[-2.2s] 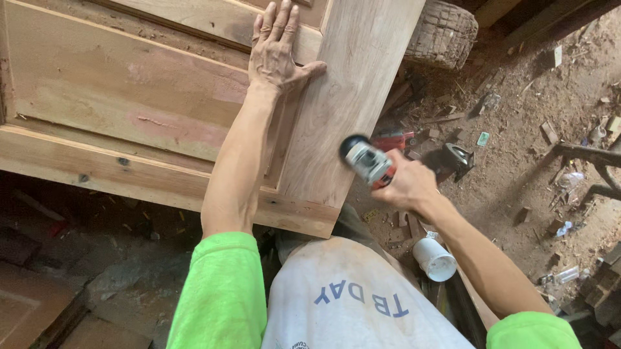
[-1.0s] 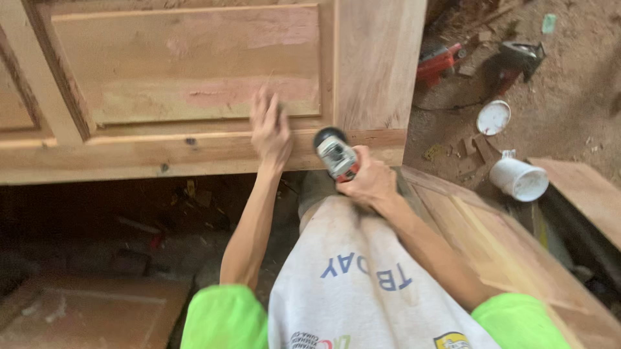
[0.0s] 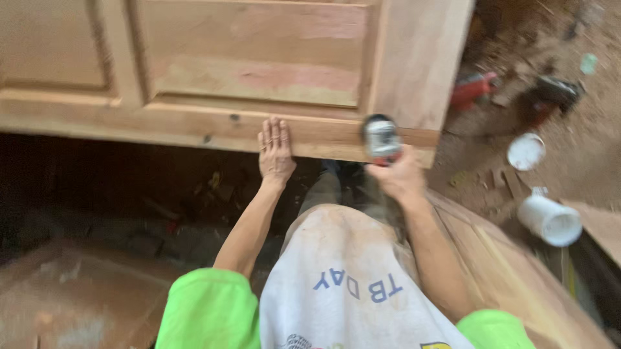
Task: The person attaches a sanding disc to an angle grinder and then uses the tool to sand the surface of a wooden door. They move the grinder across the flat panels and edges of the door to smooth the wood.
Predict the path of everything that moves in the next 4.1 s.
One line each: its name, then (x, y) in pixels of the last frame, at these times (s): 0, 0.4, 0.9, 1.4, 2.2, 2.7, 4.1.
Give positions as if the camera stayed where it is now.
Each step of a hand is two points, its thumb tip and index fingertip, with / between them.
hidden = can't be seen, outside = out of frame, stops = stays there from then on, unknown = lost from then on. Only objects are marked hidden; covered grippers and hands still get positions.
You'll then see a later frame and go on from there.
corded angle grinder with sanding disc: (385, 153) (355, 162) (301, 194) (404, 217) (355, 185) (162, 129) (178, 116)
left hand: (284, 152)/(282, 121) (249, 165)/(244, 136) (243, 150)/(255, 133) (243, 142)/(255, 126) (233, 146)/(246, 122) (104, 122)/(92, 89) (88, 106)/(65, 70)
right hand: (369, 167)/(392, 150) (337, 177)/(364, 158) (289, 202)/(315, 187) (387, 212)/(400, 211) (336, 184)/(363, 178) (144, 141)/(181, 122) (152, 126)/(198, 112)

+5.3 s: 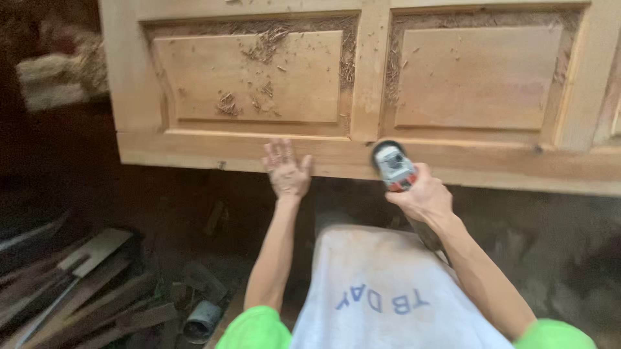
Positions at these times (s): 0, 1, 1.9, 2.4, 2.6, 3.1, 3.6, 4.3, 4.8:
corded angle grinder with sanding disc: (401, 180) (399, 168) (158, 114) (143, 36) (126, 82) (130, 37) outside (133, 82) (148, 5)
left hand: (307, 149)/(282, 130) (266, 134)/(240, 115) (135, 108)/(141, 108) (136, 106)/(148, 113) (122, 103)/(151, 110) (142, 102)/(152, 110) (148, 106)/(154, 109) (107, 109)/(128, 107) (155, 39)/(137, 27)
right hand: (389, 188)/(410, 163) (378, 171)/(412, 161) (150, 129)/(166, 102) (132, 55)/(154, 34) (120, 93)/(133, 68) (122, 50)/(139, 29) outside (127, 95)/(134, 69) (138, 17)/outside

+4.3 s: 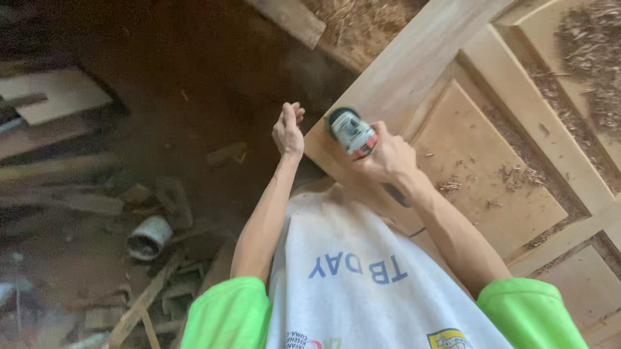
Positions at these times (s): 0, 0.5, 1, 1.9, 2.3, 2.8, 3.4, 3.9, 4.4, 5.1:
corded angle grinder with sanding disc: (363, 146) (443, 93) outside outside outside (540, 30) (520, 199) (453, 91) (516, 182) (571, 311)
left hand: (285, 106)/(295, 103) (392, 87)/(388, 60) (432, 69)/(426, 25) (432, 68)/(429, 21) (432, 67)/(427, 22) (421, 54)/(422, 23) (423, 62)/(413, 17) (418, 49)/(416, 16) (422, 92)/(429, 49) (459, 163)/(468, 126)
right hand: (352, 159)/(370, 128) (427, 102)/(453, 88) outside outside (570, 3)/outside (521, 34)/(551, 32) (510, 187)/(511, 194) (445, 94)/(466, 99) (509, 176)/(522, 185) (582, 308)/(574, 294)

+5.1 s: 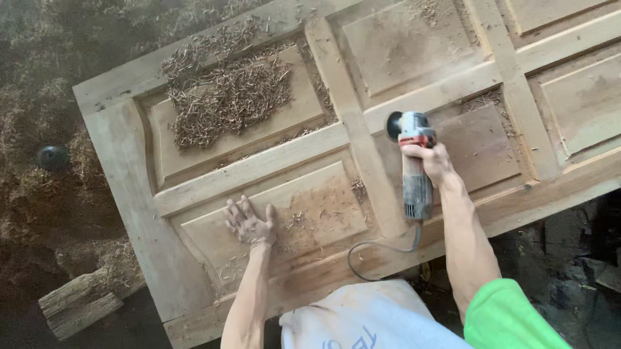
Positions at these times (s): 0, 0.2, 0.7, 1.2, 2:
corded angle grinder with sanding disc: (414, 153) (427, 173) (429, 213) (404, 209) (386, 131)
left hand: (271, 206)/(243, 196) (271, 201)/(243, 191) (305, 209)/(278, 195) (327, 217)/(302, 203) (331, 213)/(305, 199)
right hand: (405, 149)/(402, 144) (425, 168)/(417, 165) (426, 233)/(434, 204) (411, 224)/(404, 196) (391, 147)/(386, 135)

